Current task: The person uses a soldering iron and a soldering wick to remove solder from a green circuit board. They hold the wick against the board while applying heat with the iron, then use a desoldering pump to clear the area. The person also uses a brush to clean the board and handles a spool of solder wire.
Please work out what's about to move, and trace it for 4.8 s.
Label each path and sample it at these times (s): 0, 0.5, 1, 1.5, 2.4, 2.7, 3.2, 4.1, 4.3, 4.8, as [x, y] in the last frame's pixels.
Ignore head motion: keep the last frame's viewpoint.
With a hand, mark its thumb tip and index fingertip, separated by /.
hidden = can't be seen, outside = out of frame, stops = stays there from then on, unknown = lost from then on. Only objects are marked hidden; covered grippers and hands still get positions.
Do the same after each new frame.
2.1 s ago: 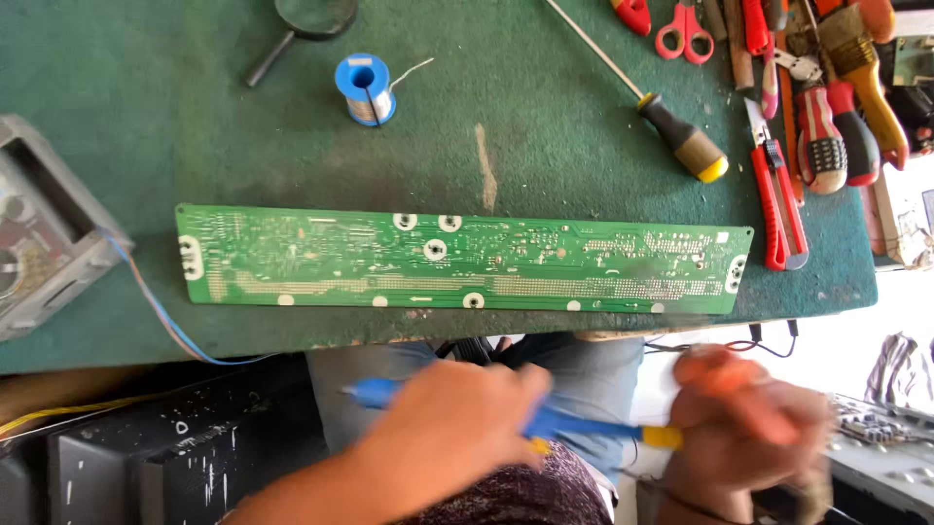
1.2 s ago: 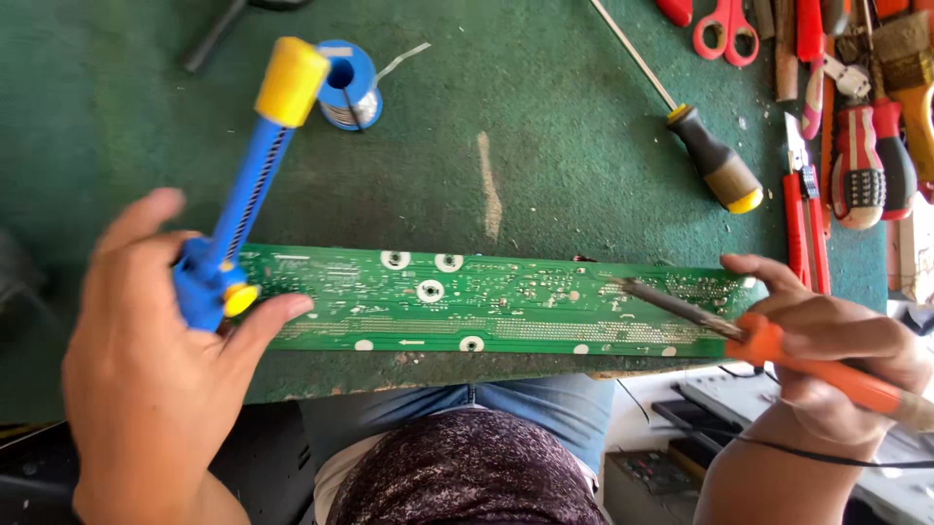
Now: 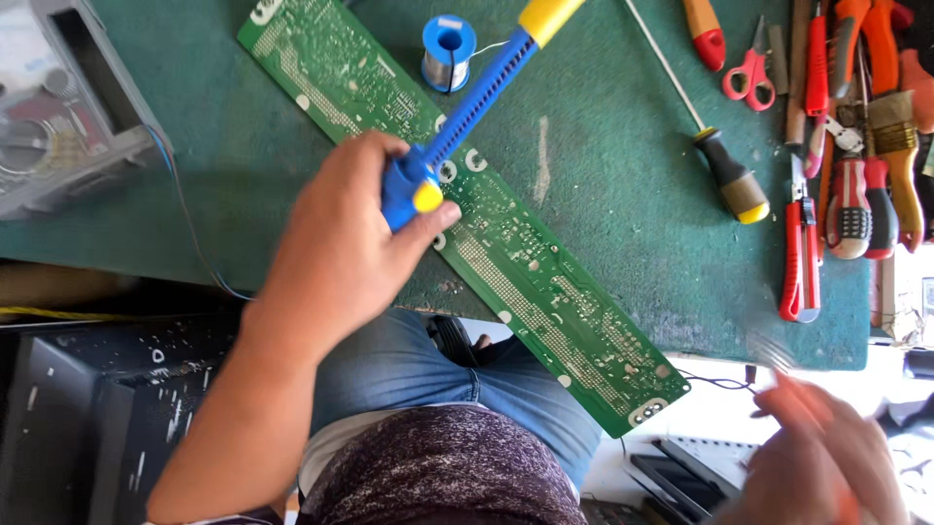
blue and yellow desoldering pump: [423, 172] [448, 204] [452, 207] [457, 214] [458, 215] [455, 211] [367, 275] [475, 308] [499, 316] [539, 396]
orange-handled soldering iron: [800, 411] [682, 340] [668, 312] [670, 309] [672, 298] [670, 295] [667, 289] [665, 286] [667, 288] [839, 356]
left hand: [454, 213]/[407, 162] [465, 261]/[419, 206] [472, 261]/[420, 211] [474, 269]/[425, 220] [477, 271]/[428, 218] [476, 270]/[428, 213] [354, 368]/[375, 209] [491, 396]/[484, 252] [508, 379]/[517, 261] [566, 461]/[528, 374]
right hand: [782, 450]/[754, 401] [699, 355]/[710, 338] [685, 319]/[690, 307] [689, 315]/[692, 304] [693, 306]/[695, 287] [693, 301]/[695, 287] [686, 295]/[687, 274] [673, 291]/[684, 284] [673, 292]/[685, 287] outside/[886, 381]

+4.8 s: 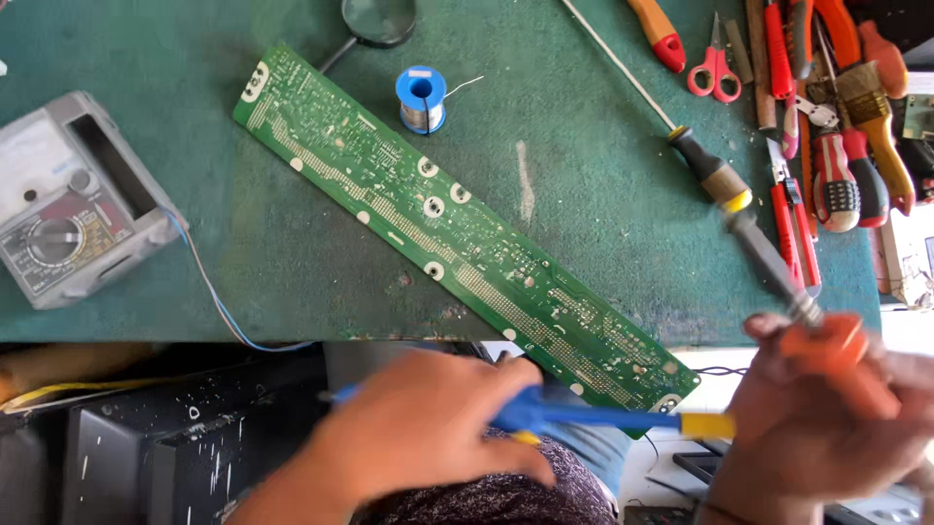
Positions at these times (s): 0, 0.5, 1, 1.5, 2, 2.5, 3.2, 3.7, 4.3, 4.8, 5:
blue and yellow desoldering pump: [528, 413] [538, 404] [387, 251] [394, 259] [393, 259] [392, 258] [391, 257] [390, 254] [389, 252] [385, 247] [378, 241]
orange-handled soldering iron: [829, 347] [761, 350] [645, 352] [636, 348] [635, 345] [638, 341] [634, 338] [635, 342] [608, 357] [630, 372] [716, 381]
left hand: [553, 476]/[520, 391] [550, 471]/[508, 391] [404, 277]/[361, 243] [406, 282]/[368, 229] [401, 288]/[367, 228] [399, 291]/[367, 230] [400, 293]/[368, 232] [400, 288]/[366, 231] [401, 287]/[365, 231] [398, 272]/[363, 233] [398, 269]/[358, 235]
right hand: [931, 427]/[880, 369] [851, 459]/[736, 386] [652, 378]/[672, 356] [645, 370]/[657, 350] [648, 372]/[656, 350] [652, 364]/[657, 343] [646, 363]/[655, 342] [648, 369]/[655, 345] [607, 395]/[619, 357] [640, 407]/[652, 382] [692, 409]/[689, 355]

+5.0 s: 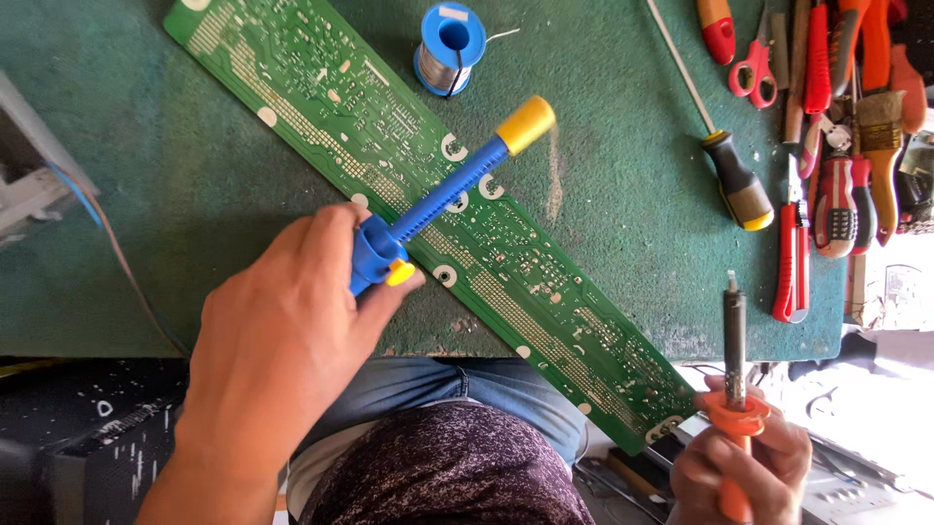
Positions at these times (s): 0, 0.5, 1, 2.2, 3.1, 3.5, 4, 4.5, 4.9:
long green circuit board: [468, 239] [465, 228] [468, 201] [485, 228] [475, 238] stops
blue and yellow desoldering pump: [388, 244] [314, 177] outside [349, 317] [466, 394] [383, 322] stops
orange-handled soldering iron: [737, 419] [709, 396] [821, 463] [814, 389] [674, 433] [777, 404] [709, 373] [691, 362] [688, 361]
blue spool of solder wire: [450, 50] [450, 50] [450, 50] [431, 334] [526, 451] [457, 329] stops
left hand: [414, 283]/[359, 232] [346, 224]/[279, 211] [366, 35]/[302, 12] [438, 344]/[437, 287] outside/[538, 398] [497, 370]/[448, 293] [484, 374]/[442, 287] stops
right hand: [712, 446]/[708, 386] [613, 435]/[686, 424] [819, 506]/[826, 480] [795, 406]/[799, 411] [603, 474]/[674, 480] [794, 484]/[784, 424] [742, 400]/[740, 366] [725, 386]/[725, 350] [719, 384]/[722, 350]

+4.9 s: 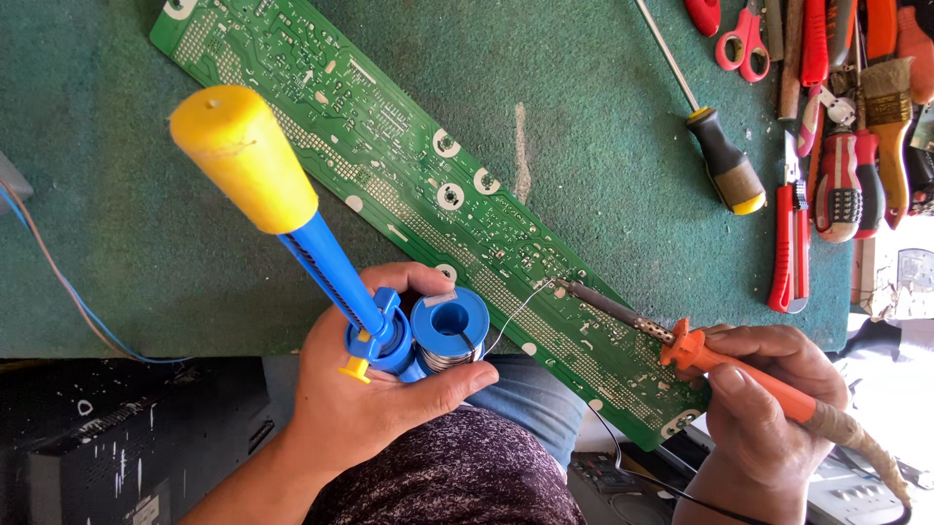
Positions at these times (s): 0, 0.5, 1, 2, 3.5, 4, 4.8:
blue and yellow desoldering pump: [376, 328] [389, 324] [396, 321] [365, 311] [399, 339] [411, 336] [423, 330]
blue spool of solder wire: [451, 330] [459, 327] [466, 325] [443, 314] [464, 354] [469, 346] [476, 339]
left hand: [482, 374]/[436, 289] [492, 370]/[447, 288] [500, 366]/[454, 289] [487, 350]/[430, 280] [482, 388]/[433, 334] [490, 379]/[436, 325] [499, 373]/[448, 315]

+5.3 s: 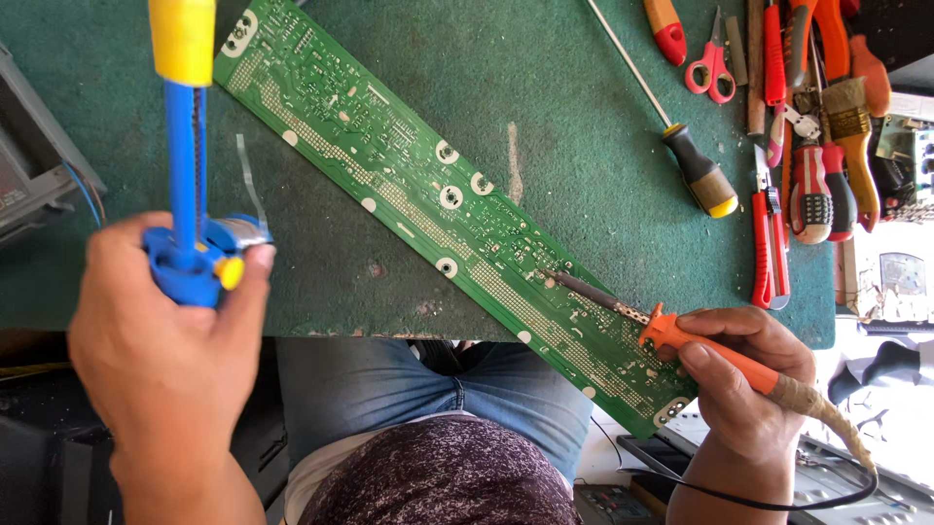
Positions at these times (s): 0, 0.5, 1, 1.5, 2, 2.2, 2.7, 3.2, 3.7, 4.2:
blue and yellow desoldering pump: [190, 260] [125, 279] [329, 213] [347, 188] [391, 194] [399, 192] [405, 198] [419, 204] [403, 203] [409, 207]
orange-handled soldering iron: [668, 332] [668, 333] [662, 335] [661, 338] [661, 337] [659, 339] [657, 344] [658, 343] [692, 338] [657, 346]
blue spool of solder wire: [238, 241] [210, 226] stops
left hand: [261, 253]/[165, 232] [256, 272]/[151, 212] [357, 270]/[361, 190] [312, 271]/[372, 136] [381, 274]/[418, 146] [399, 258]/[426, 144] [415, 245]/[433, 154] [428, 277]/[443, 154] [403, 276]/[429, 154] [408, 279]/[433, 158]
right hand: [694, 347]/[693, 324] [690, 350]/[690, 326] [682, 359]/[690, 332] [670, 372]/[681, 344] [675, 375]/[684, 344] [662, 378]/[673, 356] [658, 400]/[661, 367] [662, 400]/[663, 365] [710, 376]/[715, 348] [654, 373]/[679, 353]

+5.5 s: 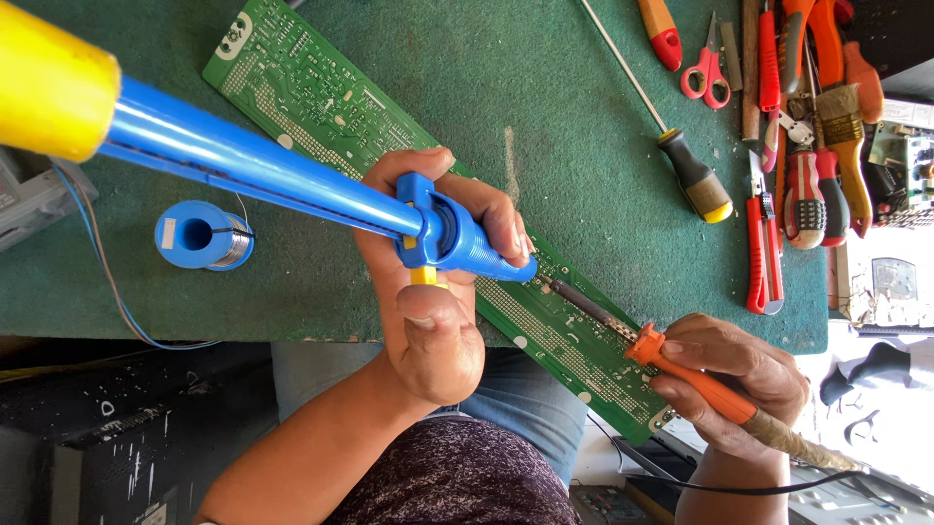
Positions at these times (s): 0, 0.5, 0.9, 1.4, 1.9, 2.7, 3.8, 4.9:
blue and yellow desoldering pump: [417, 225] [420, 226] [422, 227] [422, 226] [422, 226] [432, 229] [435, 226] [457, 236]
left hand: [420, 302]/[445, 174] [427, 305]/[445, 175] [428, 311]/[446, 173] [428, 308]/[446, 172] [418, 305]/[451, 168] [431, 298]/[457, 171] [440, 300]/[459, 169] [474, 310]/[481, 179]

